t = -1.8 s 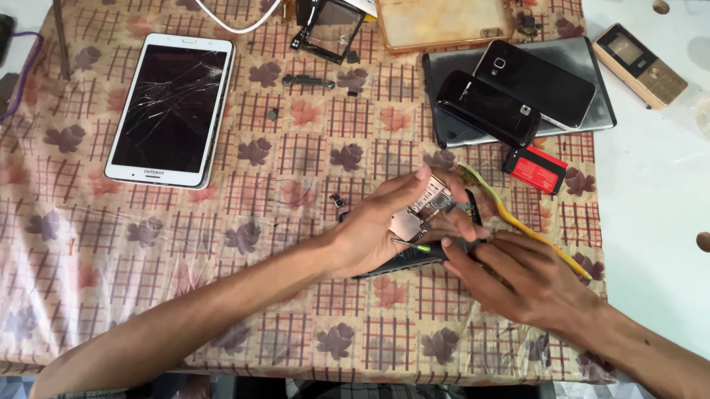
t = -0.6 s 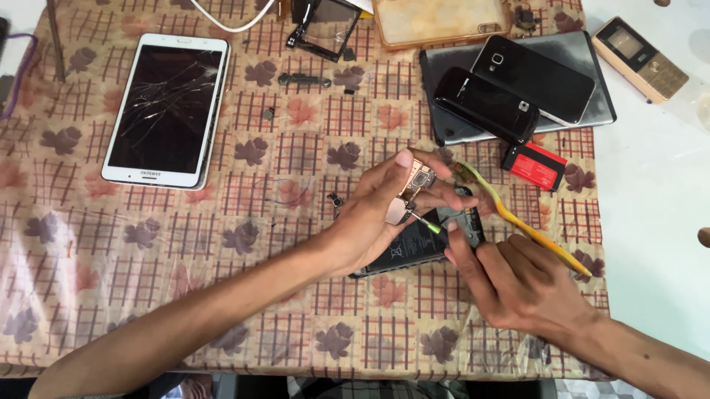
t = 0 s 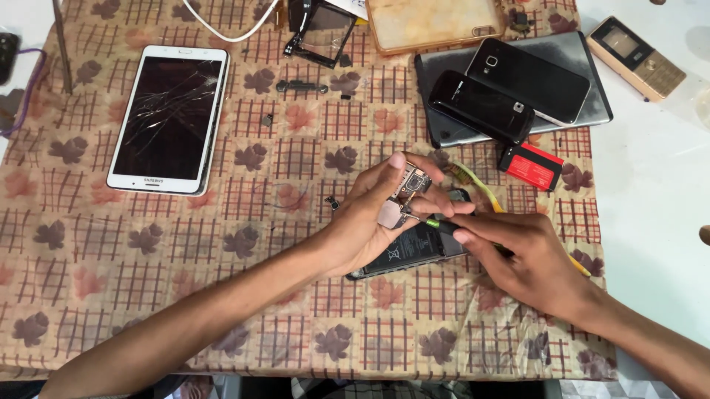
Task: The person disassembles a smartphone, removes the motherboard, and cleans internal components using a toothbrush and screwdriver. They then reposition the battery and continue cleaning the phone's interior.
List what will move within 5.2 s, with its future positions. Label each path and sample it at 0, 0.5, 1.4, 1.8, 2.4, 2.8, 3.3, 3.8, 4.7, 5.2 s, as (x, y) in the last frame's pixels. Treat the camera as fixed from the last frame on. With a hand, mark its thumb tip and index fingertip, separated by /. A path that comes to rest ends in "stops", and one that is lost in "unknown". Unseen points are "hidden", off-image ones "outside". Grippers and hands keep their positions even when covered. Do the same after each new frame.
small phone motherboard: (403, 197) (398, 191) (393, 186) (393, 191) (395, 196) (400, 198) stops
green and black screwdriver: (447, 227) (493, 219) (483, 185) (477, 190) stops
yellow-orange toothbrush: (500, 212) (500, 212) (508, 218) (511, 220) (483, 204) (480, 215) (505, 191) (504, 206) (480, 225) (487, 218)
left hand: (391, 155)/(438, 181) (382, 148)/(437, 166) (374, 144)/(432, 157) (376, 149)/(437, 153) (382, 158)/(432, 165) (390, 153)/(443, 168) (389, 156)/(437, 165) (385, 153)/(439, 166) (389, 154)/(444, 161) (387, 151)/(444, 157)
right hand: (463, 241)/(449, 220) (490, 233)/(484, 208) (480, 220)/(477, 194) (511, 214)/(490, 184) (473, 198)/(466, 174) (465, 191)/(447, 188) (460, 187)/(461, 182) (473, 199)/(469, 187) (447, 197)/(448, 188) (456, 200)/(458, 188)

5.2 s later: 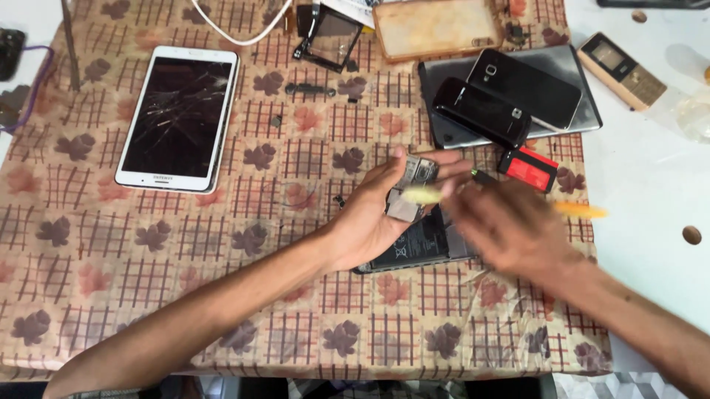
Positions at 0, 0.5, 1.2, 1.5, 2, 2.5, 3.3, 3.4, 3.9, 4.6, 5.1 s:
small phone motherboard: (410, 187) (411, 190) (410, 187) (411, 192) (411, 194) (416, 195) (413, 193) (412, 197) (417, 205) (410, 214) (416, 211)
yellow-orange toothbrush: (505, 203) (512, 193) (520, 176) (499, 206) (502, 205) (496, 206) (503, 229) (490, 232) (499, 243) (509, 203) (489, 219)
left hand: (398, 147)/(452, 154) (396, 146)/(454, 153) (396, 147)/(452, 153) (400, 146)/(458, 157) (403, 144)/(460, 155) (406, 152)/(461, 159) (397, 160)/(452, 169) (398, 163)/(458, 173) (393, 151)/(464, 163) (397, 150)/(462, 174) (412, 157)/(464, 179)
right hand: (462, 197)/(464, 185) (471, 187)/(470, 179) (474, 182)/(477, 175) (453, 203)/(453, 192) (462, 197)/(458, 189) (443, 196)/(446, 188) (431, 250)/(460, 215) (431, 243)/(447, 214) (451, 225)/(459, 221) (446, 239)/(449, 214) (470, 226)/(458, 215)

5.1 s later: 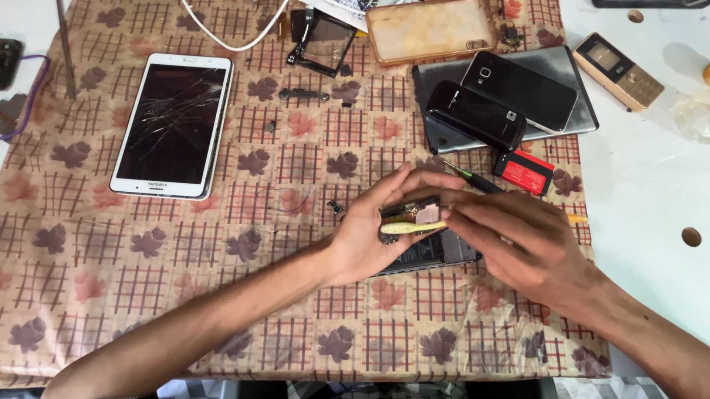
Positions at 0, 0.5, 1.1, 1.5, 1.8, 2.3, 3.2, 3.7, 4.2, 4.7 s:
yellow-orange toothbrush: (484, 223) (476, 216) (489, 210) (472, 225) (462, 233) (476, 223) (513, 198) (526, 199) (463, 226) (471, 218)
left hand: (406, 163)/(457, 184) (394, 156)/(454, 171) (391, 158)/(452, 172) (398, 161)/(457, 176) (399, 160)/(460, 174) (389, 154)/(454, 165) (388, 153)/(455, 166) (402, 155)/(459, 161) (381, 165)/(438, 176) (378, 150)/(446, 163)
right hand: (465, 230)/(452, 219) (461, 217)/(445, 221) (479, 209)/(460, 214) (462, 222)/(450, 225) (445, 223)/(442, 228) (477, 223)/(461, 227) (519, 200)/(488, 210) (522, 206)/(486, 216) (454, 224)/(442, 225) (453, 208)/(447, 214)

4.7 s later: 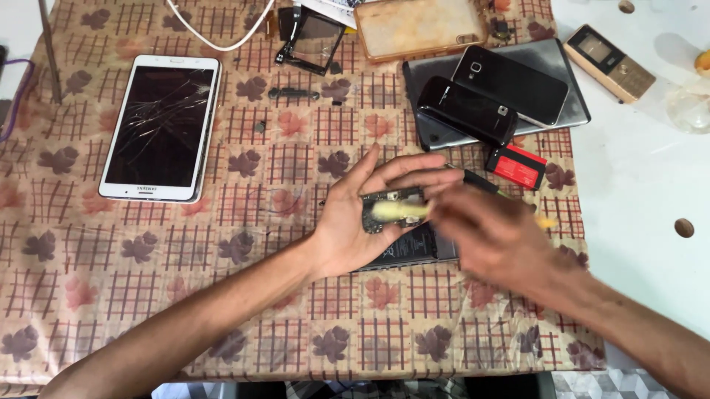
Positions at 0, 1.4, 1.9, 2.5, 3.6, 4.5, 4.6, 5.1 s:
small phone motherboard: (393, 208) (392, 203) (395, 213) (392, 210) (389, 204) (392, 206) (394, 208) (403, 187)
yellow-orange toothbrush: (464, 216) (465, 208) (454, 226) (456, 222) (483, 220) (478, 207) (460, 222) (460, 209)
left hand: (369, 149)/(438, 161) (366, 150)/(437, 164) (383, 155)/(446, 178) (382, 153)/(446, 176) (366, 149)/(433, 172) (372, 154)/(431, 174) (378, 152)/(441, 175) (371, 150)/(433, 163)
right hand: (446, 206)/(441, 212) (465, 212)/(444, 209) (434, 229)/(438, 229) (441, 220)/(441, 220) (468, 218)/(467, 217) (461, 207)/(453, 206) (443, 218)/(445, 215) (440, 203)/(438, 200)

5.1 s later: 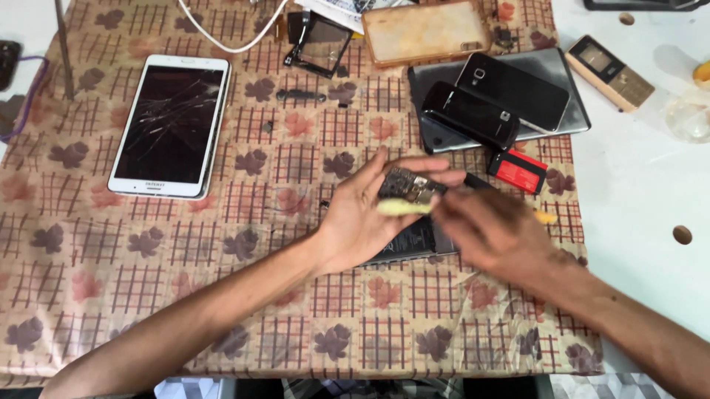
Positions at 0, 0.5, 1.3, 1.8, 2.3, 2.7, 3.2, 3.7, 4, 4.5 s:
small phone motherboard: (412, 188) (413, 188) (373, 170) (352, 161) stops
yellow-orange toothbrush: (466, 212) (519, 163) (491, 175) (488, 184) (508, 266) (499, 251) (505, 277) (510, 275) (528, 267) (523, 262)
left hand: (381, 151)/(442, 165) (416, 184)/(434, 143) (413, 200)/(415, 157) (418, 237)/(423, 205) (422, 254)/(406, 189) (429, 258)/(410, 196) (432, 256)/(412, 192) (431, 255)/(412, 185) (428, 258)/(415, 189) (424, 263)/(415, 192)
right hand: (446, 206)/(444, 203) (528, 162)/(510, 144) (498, 185)/(478, 168) (496, 193)/(472, 170) (522, 309)/(490, 245) (510, 284)/(486, 217) (503, 298)/(492, 245) (525, 318)/(501, 241) (564, 298)/(487, 244) (545, 297)/(475, 230)

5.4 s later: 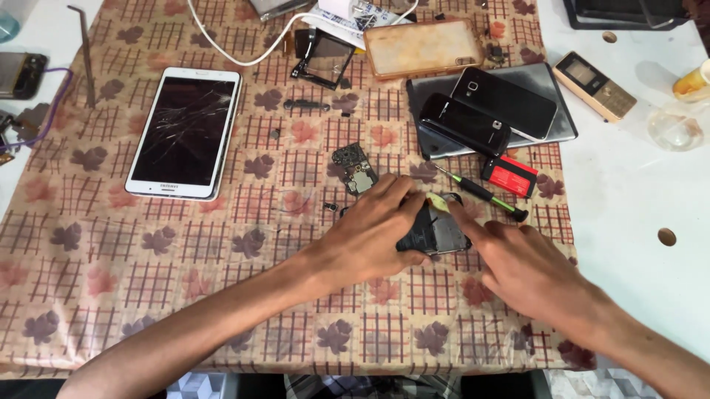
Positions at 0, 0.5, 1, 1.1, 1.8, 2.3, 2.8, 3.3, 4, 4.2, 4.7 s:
yellow-orange toothbrush: (483, 238) (489, 269) (490, 271) (488, 271) (499, 253) (501, 235) (496, 246) stops
left hand: (417, 261)/(411, 197) (418, 260)/(421, 191) (386, 201)/(419, 182) (382, 197)/(419, 165) (352, 250)/(345, 242) (377, 262)/(396, 202) (377, 261)/(386, 200) (371, 251)/(382, 209) (379, 246)/(367, 217) (377, 243)/(362, 220) (392, 261)/(376, 203)
right hand: (501, 263)/(462, 203) (508, 299)/(451, 233) (508, 300)/(453, 234) (502, 297)/(452, 234) (500, 259)/(492, 252) (488, 201)/(489, 177) (436, 211)/(431, 199) (458, 200)/(460, 185) (456, 245)/(427, 226) (449, 250)/(429, 228) (455, 244)/(447, 221)

